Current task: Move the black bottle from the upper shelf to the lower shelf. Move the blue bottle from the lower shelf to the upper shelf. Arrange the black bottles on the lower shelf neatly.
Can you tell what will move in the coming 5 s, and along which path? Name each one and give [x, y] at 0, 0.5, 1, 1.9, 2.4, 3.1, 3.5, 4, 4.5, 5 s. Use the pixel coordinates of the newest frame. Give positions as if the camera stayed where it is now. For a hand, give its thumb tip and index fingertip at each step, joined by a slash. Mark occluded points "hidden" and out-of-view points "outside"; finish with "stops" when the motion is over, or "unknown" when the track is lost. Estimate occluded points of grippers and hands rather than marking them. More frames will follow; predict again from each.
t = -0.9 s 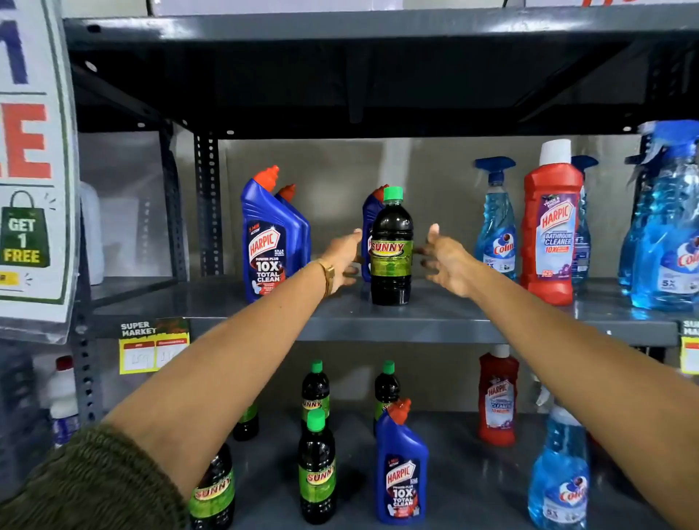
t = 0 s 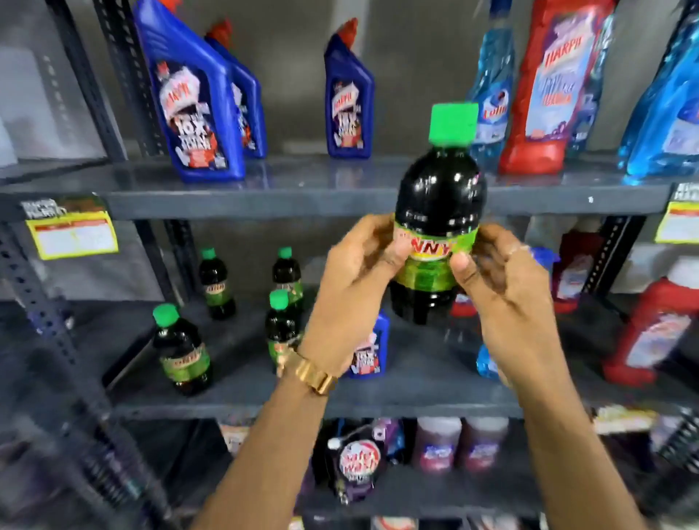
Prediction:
black Sunny bottle with green cap: [436, 224] [428, 344] [421, 340] [421, 340] [421, 340] [421, 340] [421, 340] [384, 336] [369, 332] [369, 332]
blue Harpic bottle with orange cap: [369, 341] [369, 341] [369, 341] [379, 215] [358, 89] [356, 109] stops
left hand: [407, 241]/[416, 225] [420, 356]/[415, 344] [369, 359]/[358, 350] [353, 239]/[352, 223] [336, 88]/[341, 84] [342, 112]/[308, 77] [382, 307]/[381, 286] [381, 360]/[369, 339] [371, 362]/[327, 332] [501, 352]/[486, 330]
right hand: [450, 251]/[454, 220] [443, 363]/[443, 338] [429, 373]/[427, 363] [385, 249]/[416, 219] [360, 104]/[384, 92] [369, 106]/[405, 73] [434, 340]/[440, 327] [389, 362]/[395, 341] [383, 362]/[399, 337] [527, 357]/[547, 338]

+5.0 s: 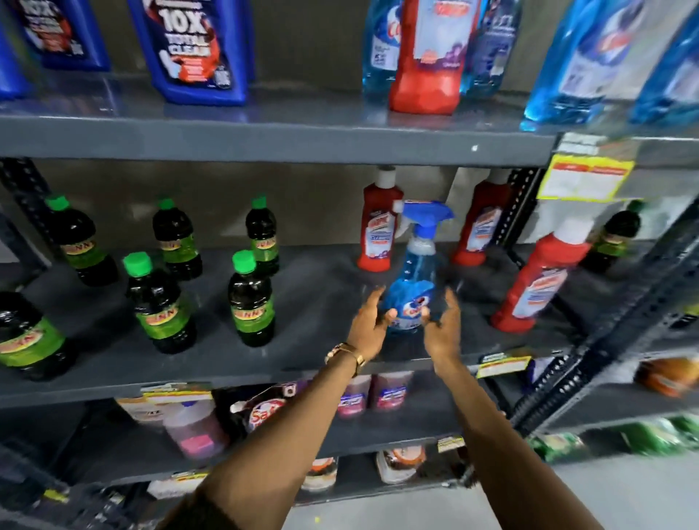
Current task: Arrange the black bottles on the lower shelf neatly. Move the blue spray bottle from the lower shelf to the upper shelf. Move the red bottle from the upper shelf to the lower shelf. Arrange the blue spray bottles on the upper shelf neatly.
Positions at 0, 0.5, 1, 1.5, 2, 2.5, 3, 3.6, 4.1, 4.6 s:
blue Colin spray bottle: [414, 273] [421, 312] outside outside outside outside outside outside outside outside
red Harpic bottle with white cap: [435, 42] [435, 42] [435, 42] [435, 42] outside outside [419, 272] [410, 279] [435, 289] [435, 289]
left hand: [395, 310]/[385, 287] [389, 345]/[387, 322] outside [309, 4]/outside outside [539, 11]/outside [410, 299]/[408, 276] [400, 301]/[392, 281] [357, 113]/[353, 63] [333, 64]/[318, 36]
right hand: [423, 313]/[444, 293] [419, 345]/[421, 325] [442, 14]/outside [361, 18]/[365, 17] outside outside [430, 295]/[432, 278] [417, 297]/[422, 280] [475, 85]/[492, 52] [352, 39]/[365, 38]

